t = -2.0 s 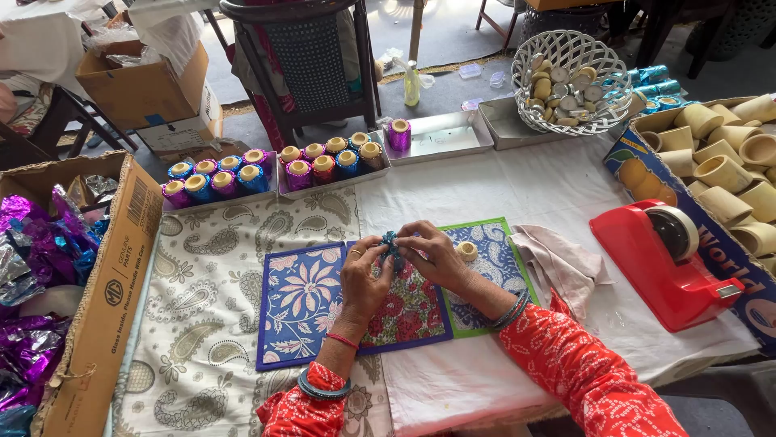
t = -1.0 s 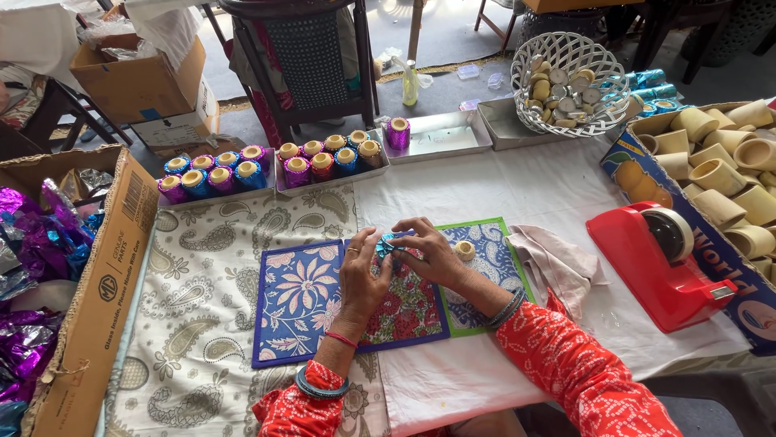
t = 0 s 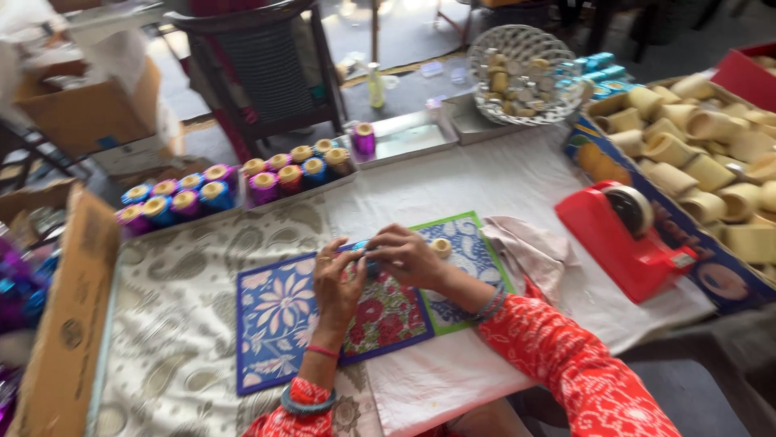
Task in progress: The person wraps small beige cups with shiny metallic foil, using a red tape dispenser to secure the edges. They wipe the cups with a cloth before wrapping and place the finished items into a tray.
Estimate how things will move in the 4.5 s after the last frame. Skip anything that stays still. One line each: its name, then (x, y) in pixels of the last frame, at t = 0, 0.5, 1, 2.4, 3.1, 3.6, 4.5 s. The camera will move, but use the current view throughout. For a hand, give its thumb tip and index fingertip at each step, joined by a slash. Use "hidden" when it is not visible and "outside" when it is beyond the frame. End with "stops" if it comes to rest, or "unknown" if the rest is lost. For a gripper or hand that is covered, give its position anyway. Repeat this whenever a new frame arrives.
right hand: (375, 264)/(366, 255) (376, 258)/(371, 251) (375, 268)/(372, 254) (375, 262)/(371, 252) (498, 248)/(497, 235) (542, 264)/(545, 258) (671, 241)/(671, 239)

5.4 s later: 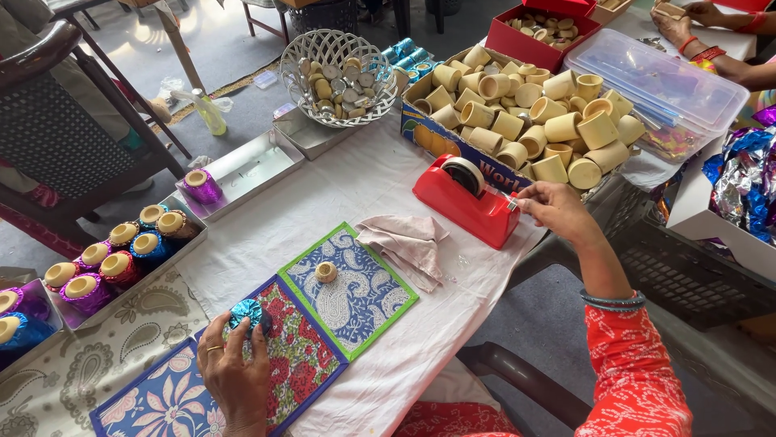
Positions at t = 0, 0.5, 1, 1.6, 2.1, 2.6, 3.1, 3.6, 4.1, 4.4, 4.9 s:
left hand: (258, 329)/(247, 323) (256, 332)/(245, 325) (250, 328)/(239, 325) (257, 330)/(241, 323) (255, 329)/(244, 324) (255, 329)/(246, 326) (255, 330)/(244, 325) (249, 328)/(240, 317) (251, 327)/(244, 321) (251, 326)/(244, 322) (230, 332)/(224, 319)
right hand: (518, 203)/(518, 201) (520, 210)/(518, 210) (470, 226)/(467, 224) (242, 304)/(251, 303) (247, 309)/(250, 303) (245, 316)/(268, 287) (268, 297)/(267, 277) (256, 294)/(259, 282) (255, 310)/(249, 294) (271, 293)/(266, 277) (262, 312)/(249, 298)

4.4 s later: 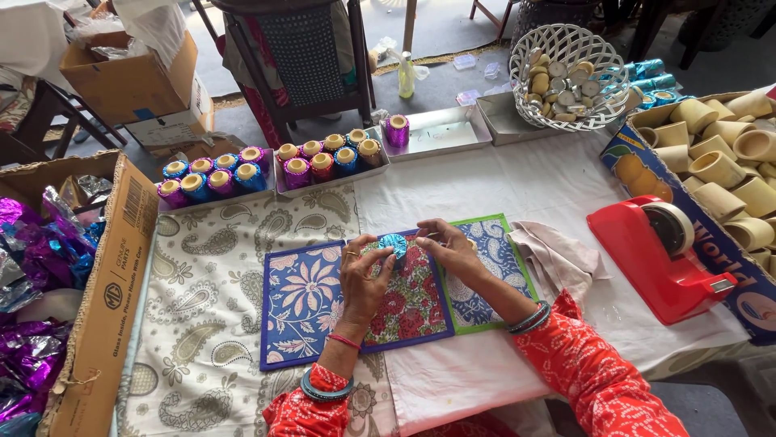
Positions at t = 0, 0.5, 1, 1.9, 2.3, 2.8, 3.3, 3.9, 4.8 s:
left hand: (395, 258)/(391, 251) (378, 253)/(379, 240) (381, 255)/(382, 242) (376, 250)/(368, 243) (379, 249)/(381, 250) (404, 263)/(377, 232) (407, 270)/(387, 240) (404, 269)/(389, 252) (402, 267)/(392, 253)
right hand: (419, 241)/(418, 226) (408, 252)/(403, 235) (406, 269)/(395, 251) (407, 253)/(408, 237) (399, 249)/(401, 235) (418, 262)/(409, 244) (399, 273)/(395, 252) (402, 260)/(399, 243) (410, 260)/(403, 249)

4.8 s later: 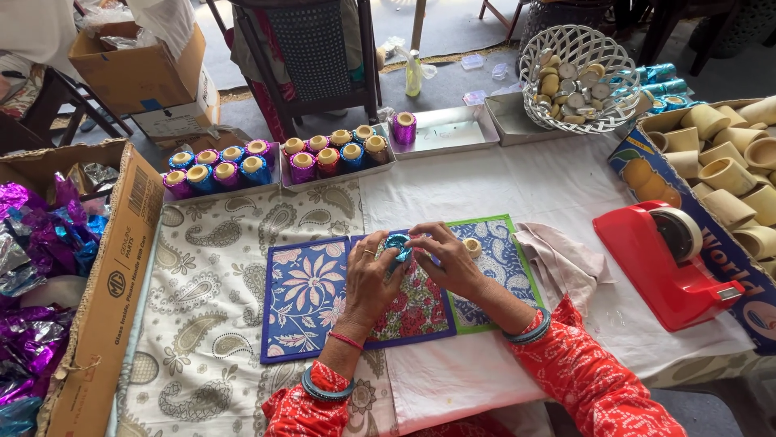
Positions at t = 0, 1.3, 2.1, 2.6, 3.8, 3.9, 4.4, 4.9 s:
small round beige lid: (470, 248) (470, 248) (470, 248) (470, 248) (474, 247) (475, 246) (410, 241) (400, 246)
left hand: (407, 263)/(397, 249) (398, 265)/(393, 253) (412, 263)/(393, 231) (406, 264)/(396, 247) (407, 269)/(402, 255) (407, 268)/(401, 256) (407, 266)/(399, 253) (405, 267)/(387, 238)
right hand: (415, 256)/(408, 245) (405, 270)/(405, 255) (407, 261)/(402, 246) (407, 264)/(400, 252) (473, 258)/(476, 235) (470, 260)/(473, 244) (411, 251)/(406, 230) (402, 255)/(402, 237)

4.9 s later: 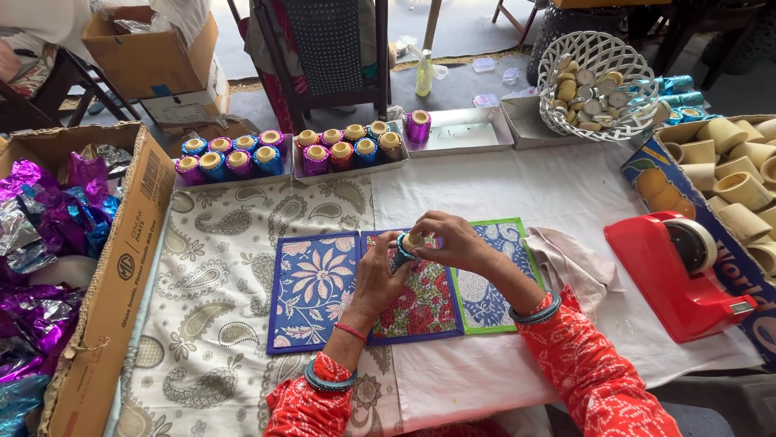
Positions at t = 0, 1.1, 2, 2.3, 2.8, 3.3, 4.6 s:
blue foil-wrapped cup: (404, 251) (402, 251) (404, 254) (404, 252) (404, 252) (407, 249) (426, 238)
small round beige lid: (412, 242) (408, 244) (409, 245) (409, 245) (409, 244) (410, 242) (423, 228)
left hand: (415, 264)/(398, 234) (417, 263)/(399, 233) (418, 264)/(404, 236) (419, 265)/(402, 235) (418, 264)/(402, 234) (418, 263)/(401, 232) (401, 244)/(411, 229)
right hand: (413, 251)/(413, 233) (414, 252)/(415, 245) (406, 243)/(406, 240) (410, 250)/(406, 244) (410, 252)/(406, 245) (433, 233)/(424, 220) (415, 255)/(415, 217)

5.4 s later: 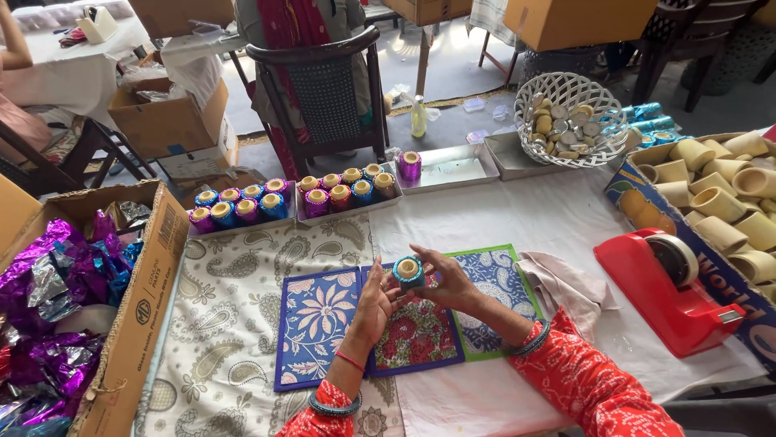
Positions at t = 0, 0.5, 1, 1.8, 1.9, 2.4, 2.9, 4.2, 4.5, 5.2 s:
blue foil-wrapped cup: (409, 273) (444, 160) (423, 152) (416, 154) (415, 154) (421, 165) stops
small round beige lid: (407, 267) (443, 151) (422, 142) (414, 145) (414, 145) (421, 156) stops
left hand: (377, 269)/(380, 255) (392, 272)/(389, 259) (402, 278)/(406, 267) (402, 285)/(413, 279) (402, 285)/(413, 280) (400, 286)/(411, 280) (405, 286)/(409, 276) (405, 287)/(402, 275) (387, 291)/(383, 280) (402, 287)/(398, 277)
right hand: (409, 293)/(409, 242) (440, 173)/(461, 143) (426, 169)/(440, 149) (424, 173)/(431, 146) (425, 174)/(431, 144) (427, 169)/(434, 138) (497, 271)/(496, 266) unknown

